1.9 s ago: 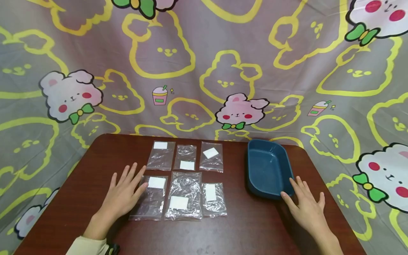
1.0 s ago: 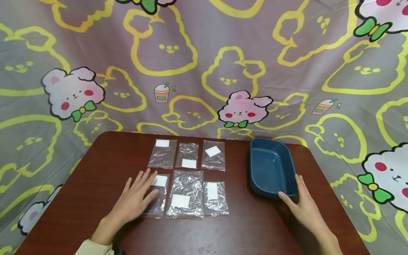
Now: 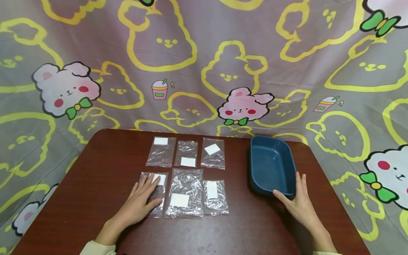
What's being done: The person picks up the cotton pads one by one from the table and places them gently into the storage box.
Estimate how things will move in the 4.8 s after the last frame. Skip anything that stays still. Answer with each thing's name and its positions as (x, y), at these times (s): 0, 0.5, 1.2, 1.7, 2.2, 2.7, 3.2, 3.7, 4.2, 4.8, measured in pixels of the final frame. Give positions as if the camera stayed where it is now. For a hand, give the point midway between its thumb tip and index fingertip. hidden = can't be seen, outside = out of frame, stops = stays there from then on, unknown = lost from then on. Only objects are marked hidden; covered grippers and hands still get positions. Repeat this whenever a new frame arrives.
cotton pad in medium clear bag: (155, 194) (155, 194) (155, 191) (155, 189) (154, 188) (155, 184) (156, 176) (157, 174) (166, 173) (181, 171)
left hand: (160, 188) (160, 190) (157, 187) (155, 185) (155, 183) (153, 177) (154, 170) (155, 167) (164, 166) (179, 164)

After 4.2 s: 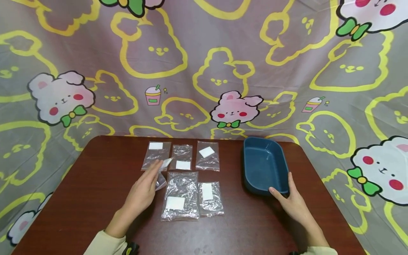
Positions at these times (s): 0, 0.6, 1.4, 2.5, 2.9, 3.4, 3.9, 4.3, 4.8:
cotton pad in medium clear bag: (161, 175) (175, 173) (204, 168) (258, 166) (268, 167) (271, 169) (271, 171) (271, 174) (268, 177)
left hand: (159, 169) (174, 167) (205, 161) (258, 160) (270, 161) (272, 162) (272, 165) (271, 170) (273, 172)

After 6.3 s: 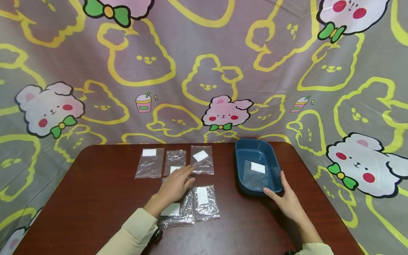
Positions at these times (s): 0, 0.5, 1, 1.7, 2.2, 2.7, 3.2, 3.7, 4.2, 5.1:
cotton pad in large clear bag: (178, 203) (178, 203) (178, 203) (178, 202) (178, 202) (178, 200) (177, 199) (177, 199) (178, 197) (183, 187)
left hand: (195, 174) (180, 187) (181, 191) (181, 194) (181, 194) (180, 193) (179, 192) (179, 192) (179, 190) (184, 178)

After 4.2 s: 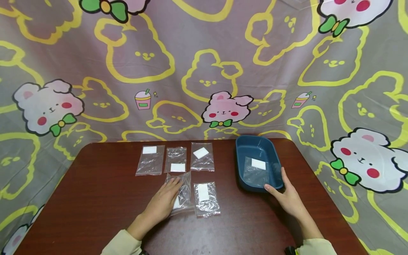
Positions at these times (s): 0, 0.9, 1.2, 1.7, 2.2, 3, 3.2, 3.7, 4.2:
cotton pad in large clear bag: (178, 194) (183, 184) (184, 183) (191, 181) (209, 174) (239, 168) (245, 166) (257, 164) (262, 163)
left hand: (180, 187) (185, 176) (185, 175) (192, 174) (211, 168) (240, 161) (246, 159) (258, 158) (263, 157)

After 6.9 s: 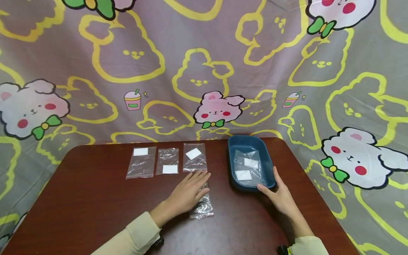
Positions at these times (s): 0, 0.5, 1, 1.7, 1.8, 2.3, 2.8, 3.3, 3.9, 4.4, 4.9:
cotton pad in small clear bag: (202, 202) (202, 202) (202, 202) (201, 198) (200, 197) (199, 196) (198, 194) (200, 193) (206, 181) (211, 173) (220, 168)
left hand: (209, 182) (200, 193) (199, 195) (198, 195) (198, 195) (196, 193) (196, 191) (197, 189) (203, 178) (209, 170) (217, 164)

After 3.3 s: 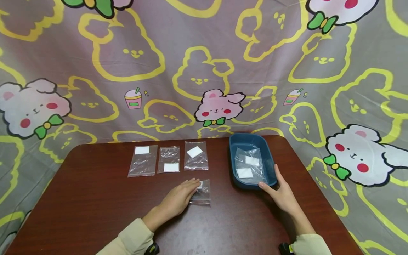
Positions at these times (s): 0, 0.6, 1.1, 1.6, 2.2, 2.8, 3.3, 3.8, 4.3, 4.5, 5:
cotton pad in small clear bag: (200, 192) (206, 180) (212, 172) (220, 167) (241, 165) (252, 165) (257, 165) (256, 167) (253, 169) stops
left hand: (198, 187) (204, 176) (210, 168) (218, 163) (238, 160) (249, 158) (253, 159) (252, 161) (253, 162) (252, 163) (250, 161)

